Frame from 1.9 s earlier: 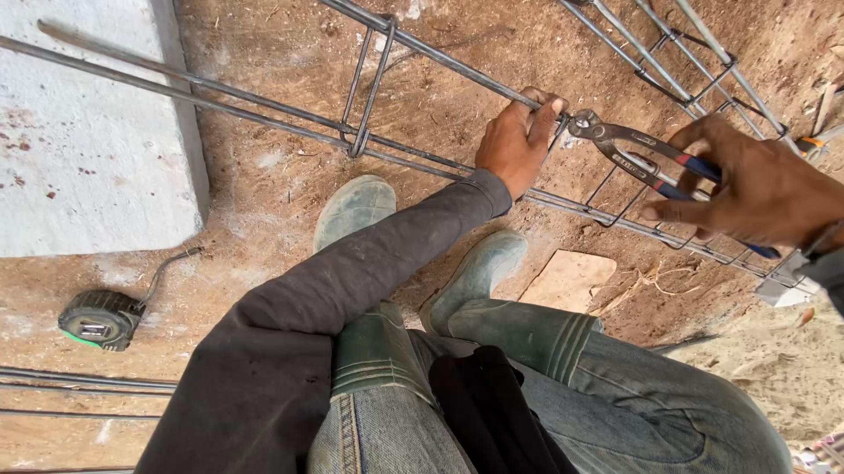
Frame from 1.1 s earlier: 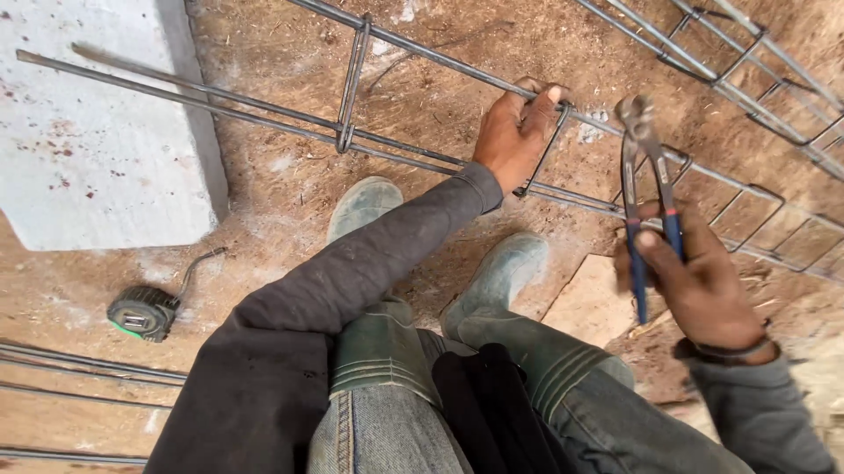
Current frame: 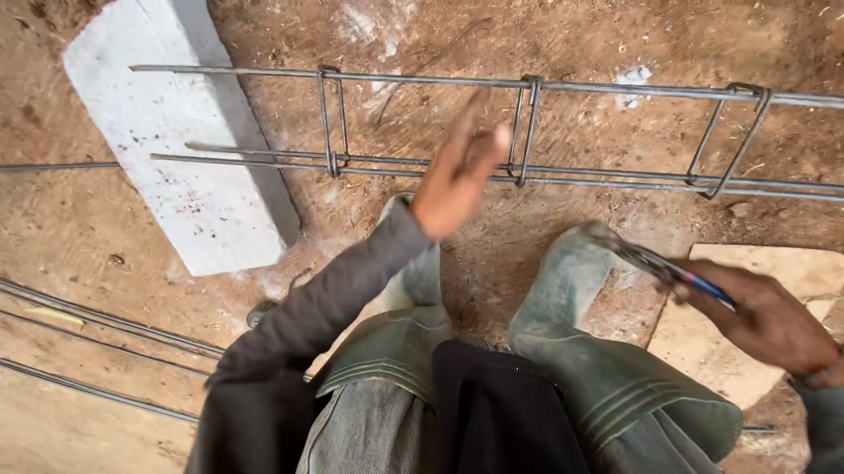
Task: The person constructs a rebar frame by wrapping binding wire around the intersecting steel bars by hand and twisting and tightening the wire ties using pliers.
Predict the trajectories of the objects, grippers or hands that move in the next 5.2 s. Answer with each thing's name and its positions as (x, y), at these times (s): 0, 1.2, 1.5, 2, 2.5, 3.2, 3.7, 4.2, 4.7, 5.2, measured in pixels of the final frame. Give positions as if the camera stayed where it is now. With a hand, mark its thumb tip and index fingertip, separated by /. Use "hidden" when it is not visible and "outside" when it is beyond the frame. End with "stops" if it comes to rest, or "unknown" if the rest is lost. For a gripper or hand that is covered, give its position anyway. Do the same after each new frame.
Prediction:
pliers with blue handles: (653, 263) (760, 181) stops
long rebar frame with stirrups: (488, 132) (488, 132) (488, 132) (488, 132) (488, 132) (580, 69) (553, 60) (545, 55) (547, 59) (557, 64)
thin piece of binding wire: (425, 63) (502, 215) (519, 248) (693, 237) (727, 235) (659, 189) (678, 132) (681, 129) (680, 157) (688, 142)
left hand: (503, 142)/(482, 86) (390, 181)/(373, 157) (514, 256)/(514, 239) (709, 195)/(711, 195) (775, 238)/(755, 229) (733, 124)/(704, 114) (697, 114)/(682, 105) (696, 108)/(678, 109) (683, 110)/(684, 108) (706, 94)/(676, 102)
right hand: (679, 295)/(670, 273) (595, 309)/(590, 294) (616, 303)/(607, 284) (676, 260)/(681, 254) (702, 247)/(690, 238) (658, 198)/(650, 199) (683, 133)/(670, 133) (705, 137)/(688, 138) (731, 98)/(757, 71) (694, 152)/(726, 143)

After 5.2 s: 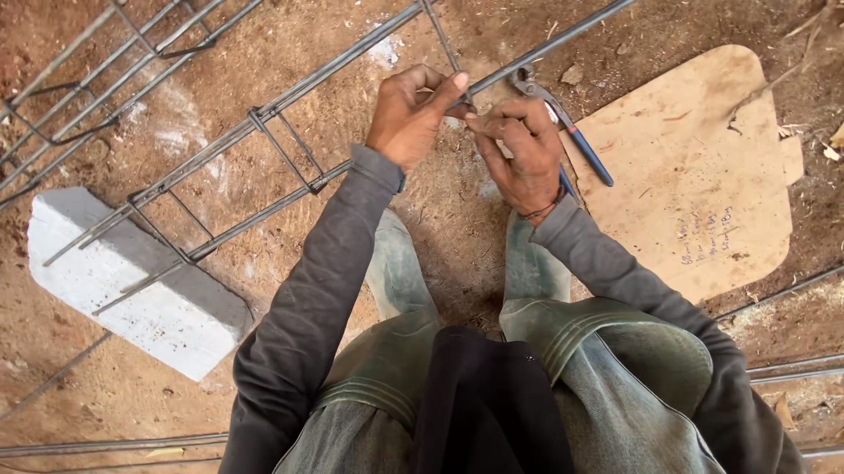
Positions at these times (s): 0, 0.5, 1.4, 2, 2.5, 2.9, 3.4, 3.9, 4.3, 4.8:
pliers with blue handles: (564, 125) (564, 125) (564, 125) (564, 125) (564, 125) (564, 125) (564, 125) (552, 163) (557, 216) (504, 206)
long rebar frame with stirrups: (359, 108) (362, 104) (358, 97) (337, 103) (330, 116) (341, 117) (329, 130) (332, 146) stops
thin piece of binding wire: (471, 125) (482, 129) (476, 127) (419, 155) (426, 163) (427, 147) (422, 148) (457, 176) (443, 159) (429, 168)
left hand: (463, 80)/(457, 93) (461, 78)/(459, 94) (455, 86)/(460, 98) (463, 86)/(467, 104) (464, 92)/(470, 105) (468, 94)/(468, 102) (461, 99)/(454, 91) (468, 144)/(502, 146) (481, 153)/(480, 166) (485, 161)/(481, 154)
right hand: (474, 132)/(478, 119) (468, 124)/(481, 113) (490, 90)/(472, 77) (474, 108)/(485, 105) (471, 163)/(489, 138) (458, 143)/(477, 136) (489, 151)/(462, 151) (561, 209)/(578, 197) (538, 243)/(545, 253) (525, 239)/(522, 201)

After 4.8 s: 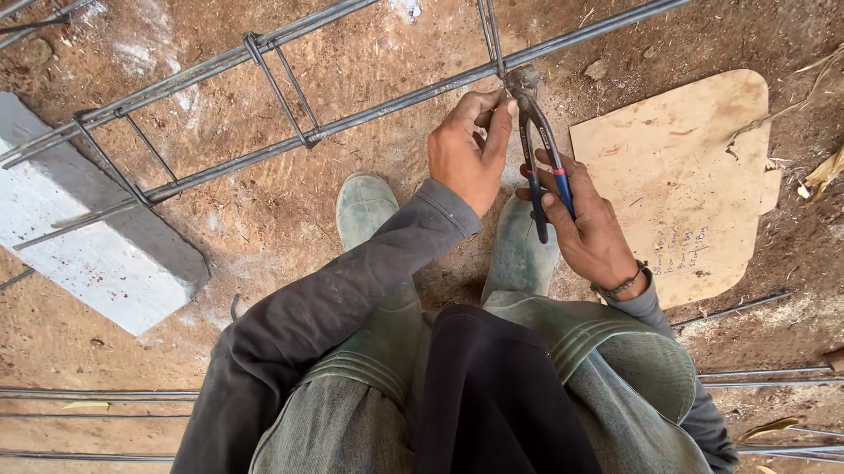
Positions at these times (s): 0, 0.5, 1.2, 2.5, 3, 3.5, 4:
pliers with blue handles: (541, 151) (540, 146) (532, 145) (565, 110) (525, 155) (538, 142) (502, 125)
left hand: (510, 106)/(503, 99) (520, 136)/(500, 91) (523, 141)/(503, 125) (556, 82)/(578, 90) (530, 80)/(528, 133) (555, 99)/(560, 107) (523, 82)/(525, 113)
right hand: (551, 192)/(547, 151) (551, 196)/(553, 152) (543, 183)/(529, 178) (583, 141)/(625, 94) (559, 184)/(542, 184) (567, 167)/(532, 183) (527, 180)/(508, 201)

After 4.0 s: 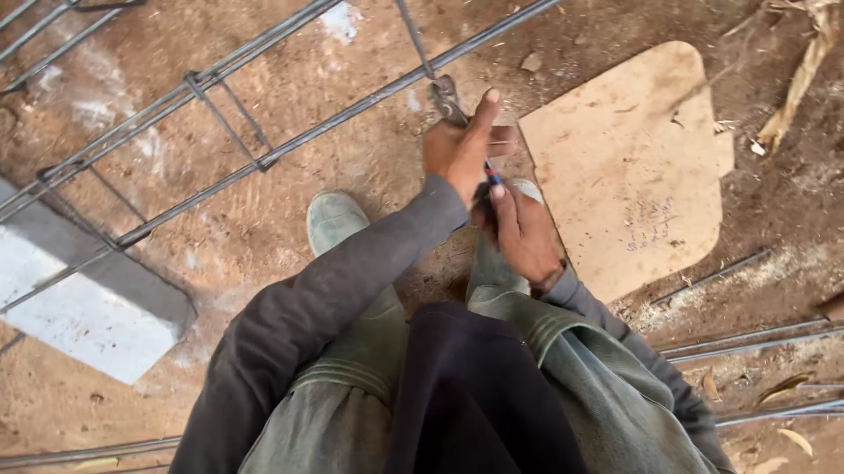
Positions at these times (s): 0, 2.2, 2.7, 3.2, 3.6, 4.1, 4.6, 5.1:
pliers with blue handles: (472, 142) (594, 100) stops
long rebar frame with stirrups: (316, 79) hidden (363, 86) (362, 109) (377, 149) (368, 146) (369, 139) (349, 142)
left hand: (490, 102)/(495, 131) (437, 40)/(447, 29) (425, 5)/(423, 4) (428, 53)/(441, 55) (467, 147)/(476, 140) (461, 149)/(451, 156) (458, 126)/(467, 113) (477, 108)/(461, 122)

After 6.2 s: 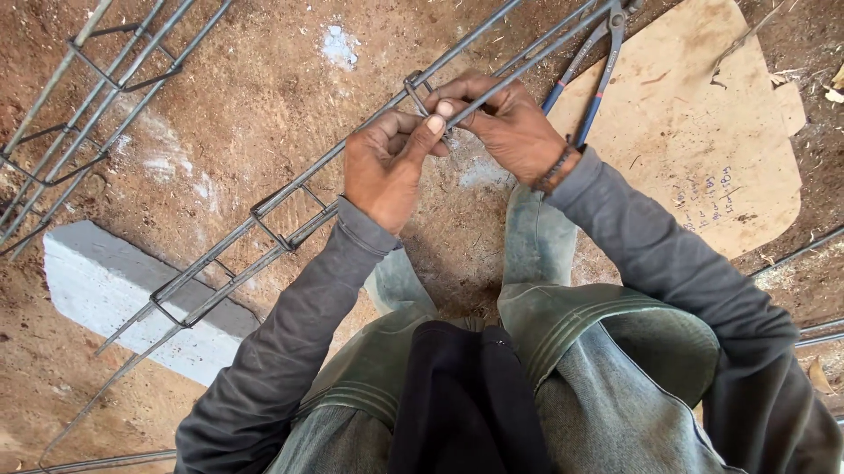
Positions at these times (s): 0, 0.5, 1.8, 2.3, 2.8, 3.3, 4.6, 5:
pliers with blue handles: (593, 72) (593, 72) (593, 72) (593, 72) (593, 72) (615, 72) (531, 214) (532, 219)
long rebar frame with stirrups: (346, 169) (346, 165) (368, 170) (368, 170) (360, 171) (366, 180) stops
thin piece of binding wire: (447, 132) (453, 126) (460, 160) (460, 147) (456, 158) stops
left hand: (438, 124)/(436, 132) (434, 123)/(442, 119) (460, 129)/(466, 137) (456, 131)/(459, 138) (437, 139)/(442, 141) (501, 231)/(497, 207) (514, 200)/(529, 196) (511, 200)/(523, 194)
right hand: (445, 114)/(433, 106) (487, 104)/(478, 120) (478, 156)/(492, 146) (481, 145)/(487, 152) (510, 142)/(538, 130) (577, 124)/(614, 101) (578, 263)/(556, 203) (573, 260)/(537, 200)

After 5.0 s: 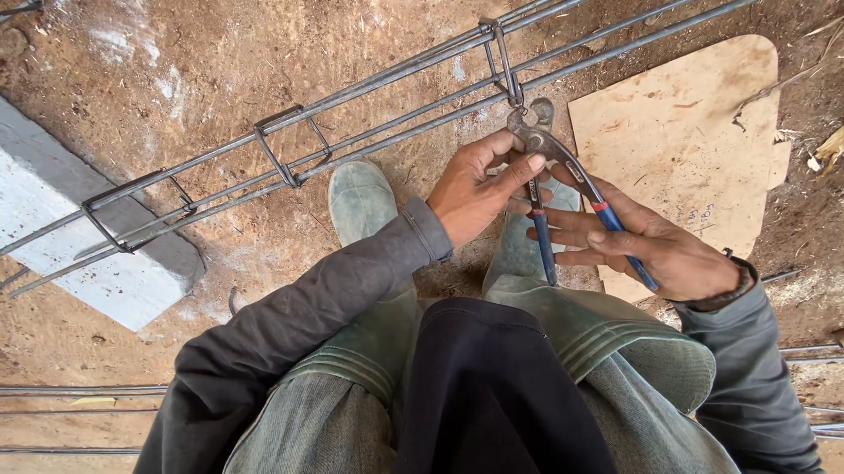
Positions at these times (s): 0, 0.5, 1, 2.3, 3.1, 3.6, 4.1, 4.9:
pliers with blue handles: (564, 184) (551, 178) (553, 191) (542, 185) (548, 182) (552, 151) (557, 153) (533, 179)
left hand: (535, 164)/(544, 161) (535, 159)/(546, 161) (547, 137)/(587, 151) (578, 142)/(598, 179) (573, 107)/(572, 168) (580, 112)/(584, 133) (582, 102)/(586, 149) (547, 125)/(551, 166)
right hand: (594, 235)/(560, 170) (572, 224)/(559, 169) (592, 187)/(561, 238) (571, 189)/(521, 237) (591, 210)/(545, 229) (579, 202)/(550, 224) (572, 238)/(571, 231) (559, 231)/(533, 232)

